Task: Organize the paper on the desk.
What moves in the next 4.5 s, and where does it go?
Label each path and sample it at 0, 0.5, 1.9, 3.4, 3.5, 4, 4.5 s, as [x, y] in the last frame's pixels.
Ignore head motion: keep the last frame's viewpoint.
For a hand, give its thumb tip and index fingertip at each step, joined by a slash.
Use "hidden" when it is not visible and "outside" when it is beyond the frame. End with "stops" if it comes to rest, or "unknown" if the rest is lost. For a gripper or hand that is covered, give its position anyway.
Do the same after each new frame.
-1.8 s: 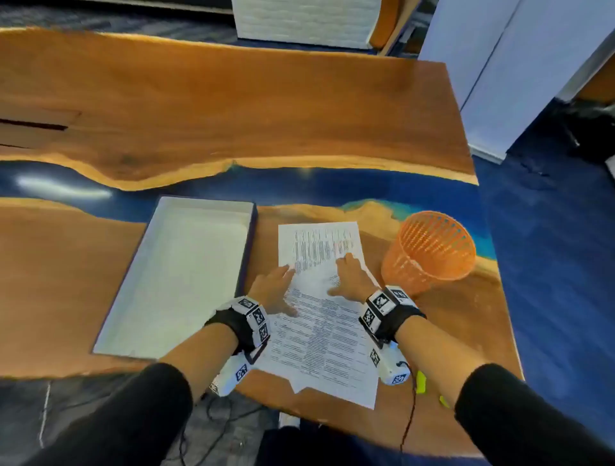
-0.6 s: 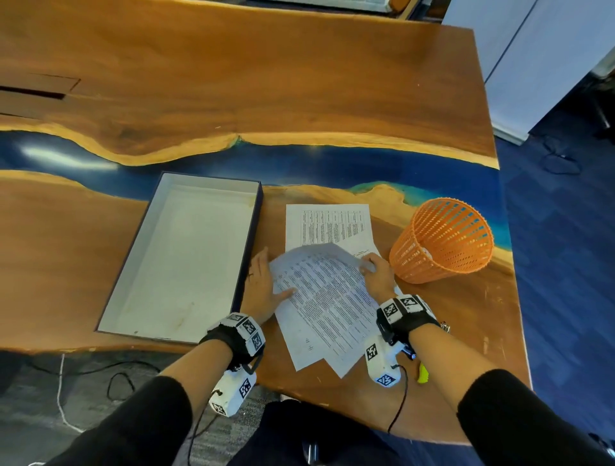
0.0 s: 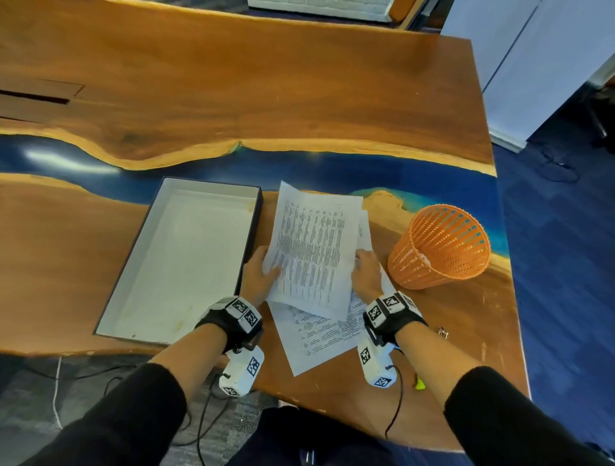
printed paper sheet: [312, 250] [290, 247] [278, 297] hidden hidden hidden hidden
printed paper sheet: [317, 334] [327, 317] [296, 254] [307, 189] [309, 188] [297, 198] [267, 196]
printed paper sheet: [364, 231] [364, 231] [364, 231] [364, 231] [364, 231] [364, 231] [328, 276]
left hand: [280, 267]/[276, 253] [263, 257]/[253, 230] [286, 246]/[283, 251] [279, 190]/[266, 173] [279, 201]/[263, 178] [276, 207]/[267, 189] [250, 211]/[242, 197]
right hand: [358, 268]/[351, 258] [364, 268]/[365, 267] [331, 201]/[333, 197] [346, 195]/[350, 181] [343, 205]/[349, 190] [345, 208]/[337, 200] [335, 247]/[345, 218]

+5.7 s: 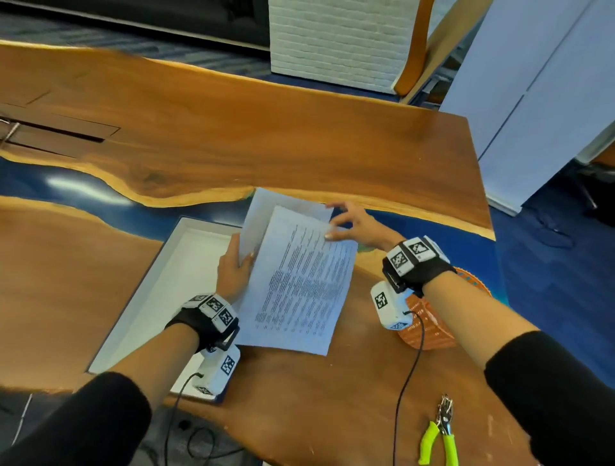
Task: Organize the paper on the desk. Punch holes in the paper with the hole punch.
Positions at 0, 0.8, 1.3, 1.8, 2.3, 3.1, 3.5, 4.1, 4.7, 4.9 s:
printed paper sheet: [298, 281] [314, 279] [330, 232] [338, 237] [338, 254] [323, 410] [325, 415] [309, 331] [306, 272] [307, 269]
green-handled hole punch: [441, 430] [441, 430] [441, 430] [441, 430] [441, 430] [441, 430] [442, 439] [363, 386] [305, 360] [304, 357]
left hand: [256, 249]/[251, 238] [278, 248]/[278, 235] [279, 224]/[274, 211] [289, 246]/[284, 229] [295, 264]/[294, 252] [296, 315]/[296, 298] [294, 325]/[295, 307] [290, 277]/[285, 259] [289, 250]/[285, 236] [292, 249]/[286, 235]
right hand: [323, 237]/[325, 236] [338, 225]/[345, 202] [356, 231]/[360, 218] [361, 258]/[361, 247] [361, 273]/[360, 264] [398, 382]/[405, 376] [415, 427]/[457, 428] [361, 361]/[364, 357] [298, 367]/[297, 357] [297, 366]/[295, 355]

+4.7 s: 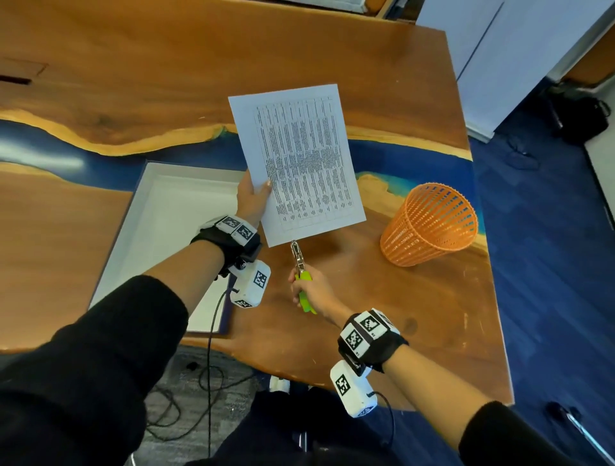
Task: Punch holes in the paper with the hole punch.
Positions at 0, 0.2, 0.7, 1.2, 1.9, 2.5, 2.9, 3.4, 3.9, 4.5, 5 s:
printed paper sheet: [301, 163] [303, 163] [307, 172] [309, 173] [309, 175] [311, 175] [308, 172] [304, 170] [306, 170] [302, 175] [300, 177]
green-handled hole punch: [303, 276] [301, 274] [301, 270] [301, 271] [300, 267] [302, 265] [303, 264] [305, 263] [307, 263] [325, 262] [323, 262]
left hand: [272, 182]/[265, 169] [274, 181]/[267, 167] [280, 188]/[273, 173] [281, 190]/[274, 176] [283, 192]/[277, 178] [283, 192]/[276, 180] [281, 191]/[274, 179] [279, 191]/[272, 180] [279, 191]/[272, 180] [276, 193]/[271, 180] [273, 195]/[269, 182]
right hand: [294, 292]/[292, 283] [294, 292]/[290, 282] [296, 289]/[291, 279] [296, 292]/[296, 282] [298, 291]/[295, 285] [299, 287]/[292, 284] [290, 278]/[304, 239] [295, 278]/[301, 240] [300, 275]/[301, 240] [316, 276]/[316, 272] [315, 286]/[318, 276]

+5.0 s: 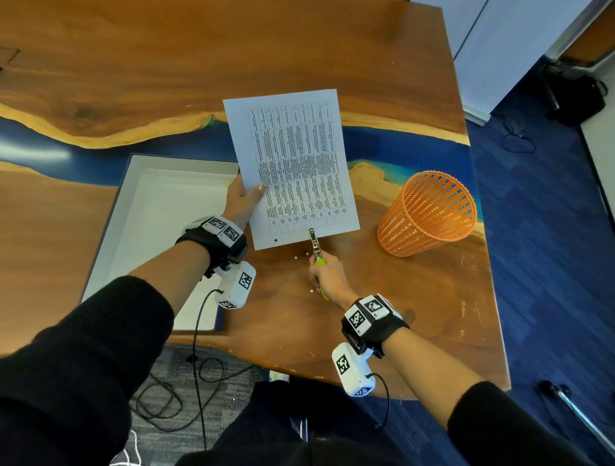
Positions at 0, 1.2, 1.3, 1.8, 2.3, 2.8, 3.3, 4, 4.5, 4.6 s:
green-handled hole punch: [319, 259] [321, 250] [320, 248] [323, 250] [327, 253] [327, 252] [341, 254] [353, 257] stops
right hand: [312, 280]/[314, 270] [314, 279]/[316, 267] [311, 272]/[316, 252] [313, 267]/[314, 227] [319, 266]/[320, 226] [319, 265]/[318, 224] [327, 263]/[337, 241] [340, 273]/[343, 264] stops

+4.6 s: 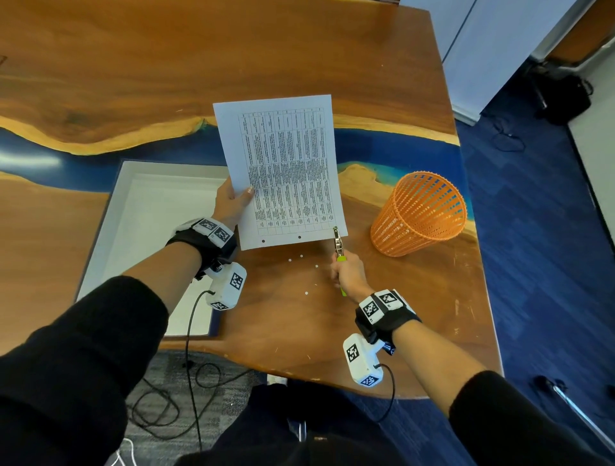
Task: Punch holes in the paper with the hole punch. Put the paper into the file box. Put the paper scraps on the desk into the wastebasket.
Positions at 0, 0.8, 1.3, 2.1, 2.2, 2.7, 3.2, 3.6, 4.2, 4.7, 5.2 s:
printed paper sheet: [282, 171] [279, 172] [282, 181] [282, 188] [283, 186] [298, 158] [281, 161] [197, 205] [172, 255] [164, 245] [170, 252]
green-handled hole punch: [341, 257] [342, 256] [349, 272] [394, 304] [400, 308] stops
left hand: [255, 189]/[251, 178] [253, 189]/[249, 179] [254, 193]/[251, 183] [252, 202]/[249, 191] [253, 202]/[251, 188] [253, 178]/[253, 161] [227, 178]/[225, 167] [124, 207]/[134, 203] [113, 264]/[114, 251] [214, 223]/[216, 205] [294, 299]/[287, 235]
right hand: [335, 279]/[337, 268] [334, 270]/[337, 230] [349, 292]/[341, 240] [381, 267]/[387, 266] [357, 236]/[362, 225] [337, 187]/[336, 171] [333, 173]/[331, 162] [241, 202]/[236, 201] [201, 260]/[204, 241] [267, 232]/[260, 228] [365, 272]/[364, 264]

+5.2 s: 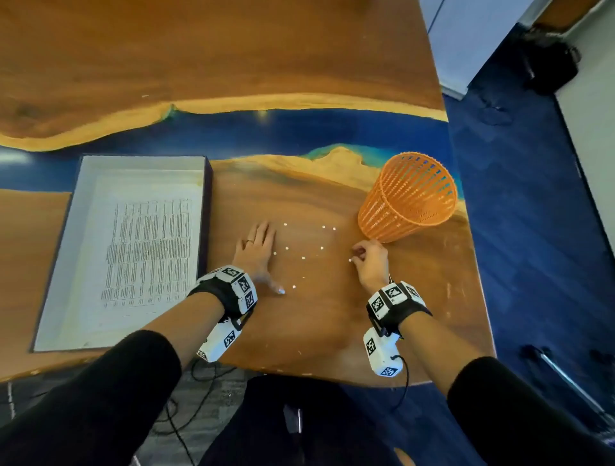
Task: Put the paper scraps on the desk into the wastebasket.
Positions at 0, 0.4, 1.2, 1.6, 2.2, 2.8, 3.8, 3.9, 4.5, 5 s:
left hand: [282, 294]/[270, 227] [282, 299]/[271, 227] [282, 298]/[272, 228] [282, 298]/[274, 230] [283, 295]/[278, 230] [282, 296]/[276, 232] [278, 311]/[273, 245] stops
right hand: [355, 261]/[353, 252] [351, 264]/[351, 262] [355, 261]/[353, 263] [349, 254]/[348, 256] [392, 168]/[392, 172] [409, 178]/[415, 187] [297, 291]/[295, 286] stops

